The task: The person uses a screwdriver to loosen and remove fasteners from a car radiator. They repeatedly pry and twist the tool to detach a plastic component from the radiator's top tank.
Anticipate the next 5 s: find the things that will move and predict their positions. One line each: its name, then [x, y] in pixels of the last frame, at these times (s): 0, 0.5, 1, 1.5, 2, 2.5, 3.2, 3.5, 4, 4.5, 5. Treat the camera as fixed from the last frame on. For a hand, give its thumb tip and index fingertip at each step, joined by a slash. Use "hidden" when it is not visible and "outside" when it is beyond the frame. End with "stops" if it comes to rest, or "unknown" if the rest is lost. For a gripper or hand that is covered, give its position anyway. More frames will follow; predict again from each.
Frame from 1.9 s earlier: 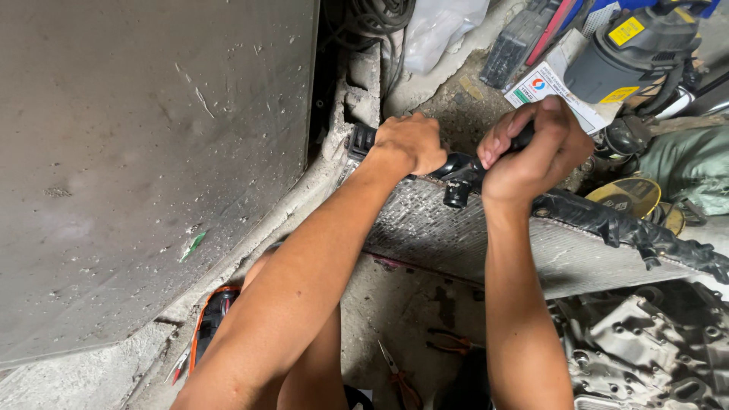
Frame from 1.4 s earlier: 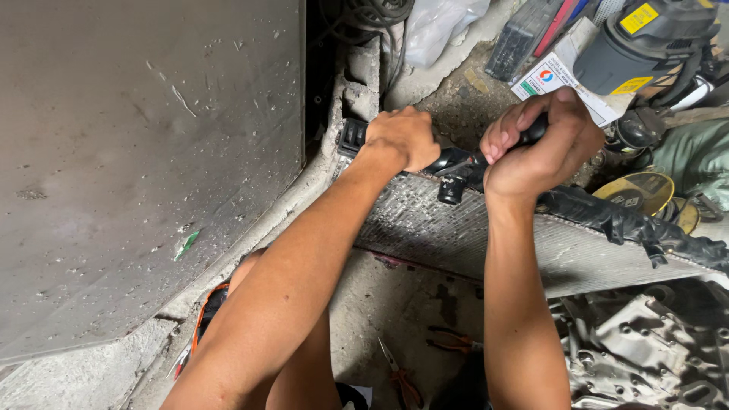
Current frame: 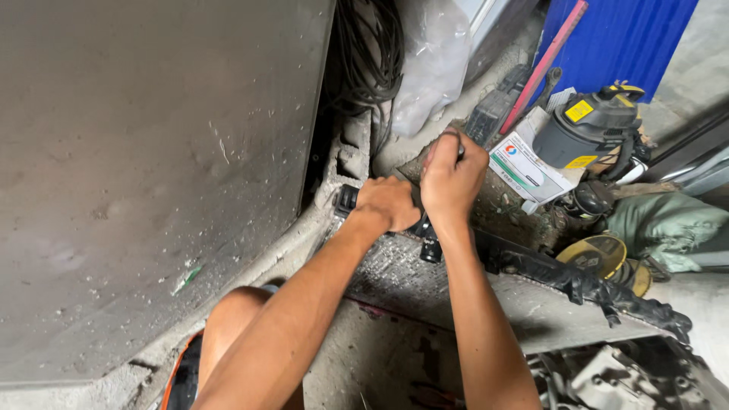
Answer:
black and red screwdriver: [441, 182] [436, 177] [436, 170] [437, 172] [441, 178] [442, 190] [431, 168] [445, 177] [449, 203] [449, 198] [464, 189]
car radiator with black plastic tank: [501, 282] [487, 286] [498, 285] [502, 286] [496, 275] [491, 275] [490, 274] [487, 274] [491, 272] [453, 277] [487, 274]
left hand: [411, 209]/[402, 195] [410, 204]/[401, 197] [411, 200]/[401, 193] [413, 198]/[399, 194] [414, 193]/[400, 184] [416, 192]/[402, 188] [414, 192]/[403, 185] [417, 191]/[403, 188] [419, 191]/[401, 179] [399, 195]/[381, 189] [415, 192]/[395, 188]
right hand: [449, 133]/[433, 158] [464, 97]/[450, 131] [455, 96]/[443, 128] [459, 98]/[448, 128] [463, 102]/[451, 131] [475, 122]/[458, 151] [441, 97]/[426, 117] [476, 108]/[460, 139] [462, 169]/[443, 195] [462, 174]/[434, 201] [502, 153]/[480, 177]

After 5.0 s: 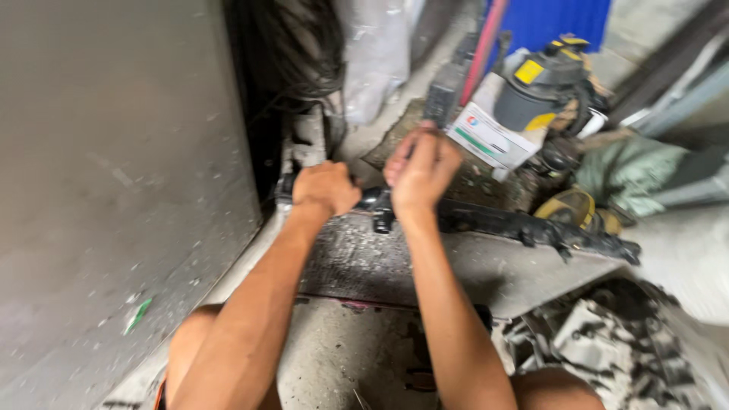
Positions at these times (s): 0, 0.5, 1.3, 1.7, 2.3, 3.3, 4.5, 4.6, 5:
black and red screwdriver: [399, 171] [393, 175] [385, 169] [383, 168] [380, 185] [367, 179] [375, 184] [378, 182] [378, 212]
car radiator with black plastic tank: [447, 253] [450, 250] [446, 251] [439, 248] [447, 247] [439, 257] [426, 246] stops
left hand: [360, 181]/[342, 181] [358, 179]/[345, 181] [358, 179]/[344, 181] [357, 177]/[343, 178] [360, 178]/[346, 179] [357, 193]/[348, 182] [384, 223]/[343, 193] [381, 225]/[340, 211] [370, 226]/[343, 207]
right hand: [429, 128]/[412, 156] [432, 119]/[415, 148] [418, 96]/[403, 125] [412, 113]/[400, 142] [406, 141]/[388, 172] [377, 112]/[371, 137] [390, 134]/[382, 161] [397, 146]/[377, 165] [385, 187]/[381, 215]

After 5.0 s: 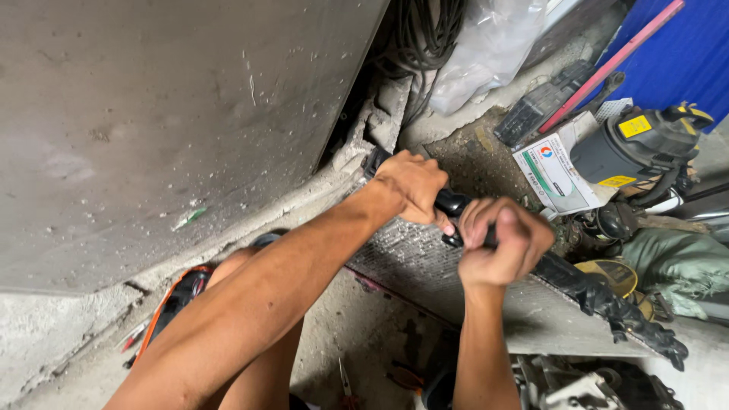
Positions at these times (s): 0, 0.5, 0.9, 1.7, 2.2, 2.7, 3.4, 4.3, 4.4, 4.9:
black and red screwdriver: [487, 236] [504, 191] [506, 185] [479, 190] [475, 181] [473, 190] [507, 225] [508, 187] [501, 181] [507, 205]
car radiator with black plastic tank: [496, 279] [496, 288] [495, 290] [498, 273] [495, 283] [494, 275] [511, 288] [518, 298] [519, 302] [516, 293]
left hand: [443, 232]/[418, 200] [463, 235]/[428, 189] [463, 234]/[425, 193] [454, 223]/[434, 191] [457, 229]/[427, 201] [458, 236]/[423, 205] [431, 201]/[420, 188] [436, 203]/[425, 187] stops
right hand: [512, 215]/[486, 239] [569, 130]/[542, 162] [571, 119]/[549, 149] [504, 140]/[481, 182] [509, 105]/[493, 144] [496, 140]/[482, 170] [556, 195]/[520, 216] [585, 128]/[551, 145] [571, 120]/[538, 141] [552, 166]/[511, 190]

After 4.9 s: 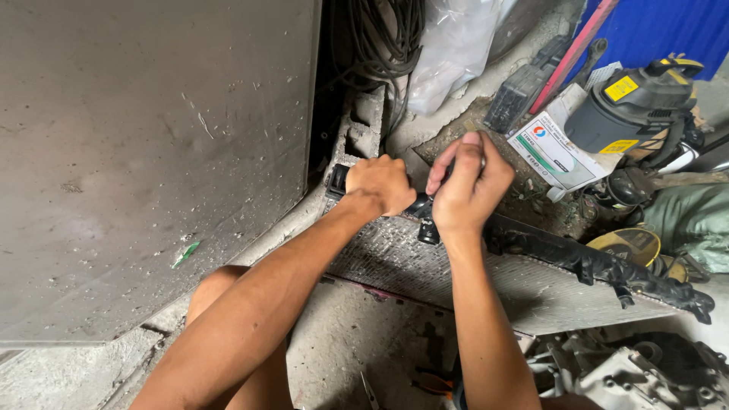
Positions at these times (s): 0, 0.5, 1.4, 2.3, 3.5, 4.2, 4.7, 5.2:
black and red screwdriver: [445, 179] [449, 173] [476, 204] [453, 192] [434, 179] [443, 187] [475, 187] [479, 194]
car radiator with black plastic tank: [499, 268] [496, 270] [503, 274] [498, 266] [500, 266] [498, 256] [491, 253] [492, 254]
right hand: [474, 134]/[447, 164] [491, 100]/[471, 130] [514, 173]/[493, 206] [483, 158]/[462, 187] [467, 112]/[450, 139] [476, 150]/[452, 181] [526, 147]/[497, 176] [545, 152]/[504, 186]

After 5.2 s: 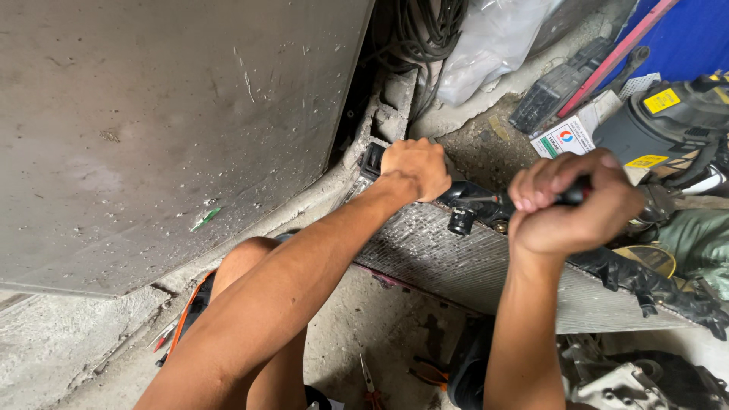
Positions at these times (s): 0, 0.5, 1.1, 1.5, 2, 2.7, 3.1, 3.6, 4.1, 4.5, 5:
black and red screwdriver: [535, 197] [528, 206] [535, 207] [511, 190] [500, 193] [475, 181] [506, 189] [483, 192] [510, 178] [505, 185] [479, 176]
car radiator with black plastic tank: [524, 260] [523, 260] [520, 258] [520, 258] [522, 254] [523, 264] [518, 263] [518, 263] [516, 262] [515, 266] [506, 271]
left hand: [435, 176]/[423, 181] [434, 178]/[422, 185] [437, 177]/[425, 180] [440, 177]/[424, 181] [443, 174]/[430, 165] [447, 183]/[433, 168] [445, 185]/[430, 176] [444, 186]/[428, 178] [438, 185]/[429, 179] [432, 189]/[421, 193] [443, 190]/[430, 178]
right hand: [623, 160]/[566, 191] [579, 179]/[537, 205] [619, 181]/[565, 197] [573, 164]/[535, 189] [553, 166]/[521, 187] [514, 129]/[495, 153] [574, 146]/[543, 167] [527, 158]/[493, 172] [587, 116]/[551, 161] [586, 132]/[545, 159] [544, 120]/[505, 140]

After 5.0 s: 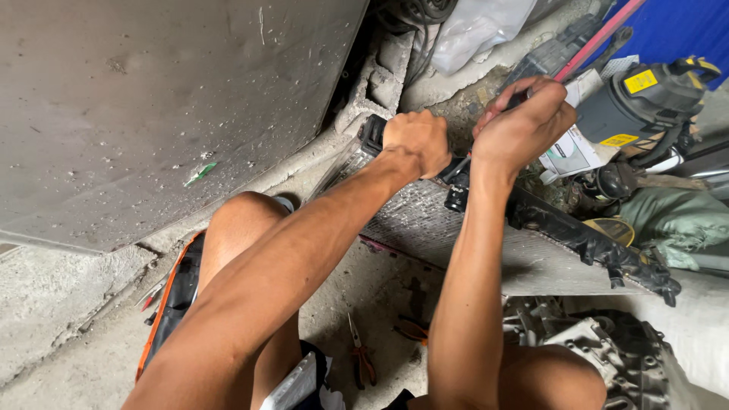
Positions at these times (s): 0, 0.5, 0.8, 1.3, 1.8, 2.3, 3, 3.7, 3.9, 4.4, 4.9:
black and red screwdriver: [487, 134] [519, 163] [509, 165] [522, 180] [502, 189] [494, 151] [503, 148] [496, 125] [497, 126] [423, 160] [440, 121]
left hand: [444, 151]/[432, 139] [443, 157]/[427, 152] [448, 156]/[432, 144] [448, 150]/[436, 137] [446, 147]/[432, 142] [449, 144]/[436, 134] [445, 155]/[433, 143] [437, 149]/[428, 152] [439, 149]/[430, 153] [436, 151]/[432, 148] [420, 155]/[429, 151]
right hand: [556, 80]/[516, 99] [629, 127]/[568, 139] [596, 119]/[557, 144] [593, 151]/[547, 174] [545, 171]/[506, 187] [556, 116]/[515, 137] [585, 81]/[550, 106] [563, 43]/[532, 81] [564, 40]/[533, 77] [410, 131]/[407, 143] [460, 66]/[445, 103]

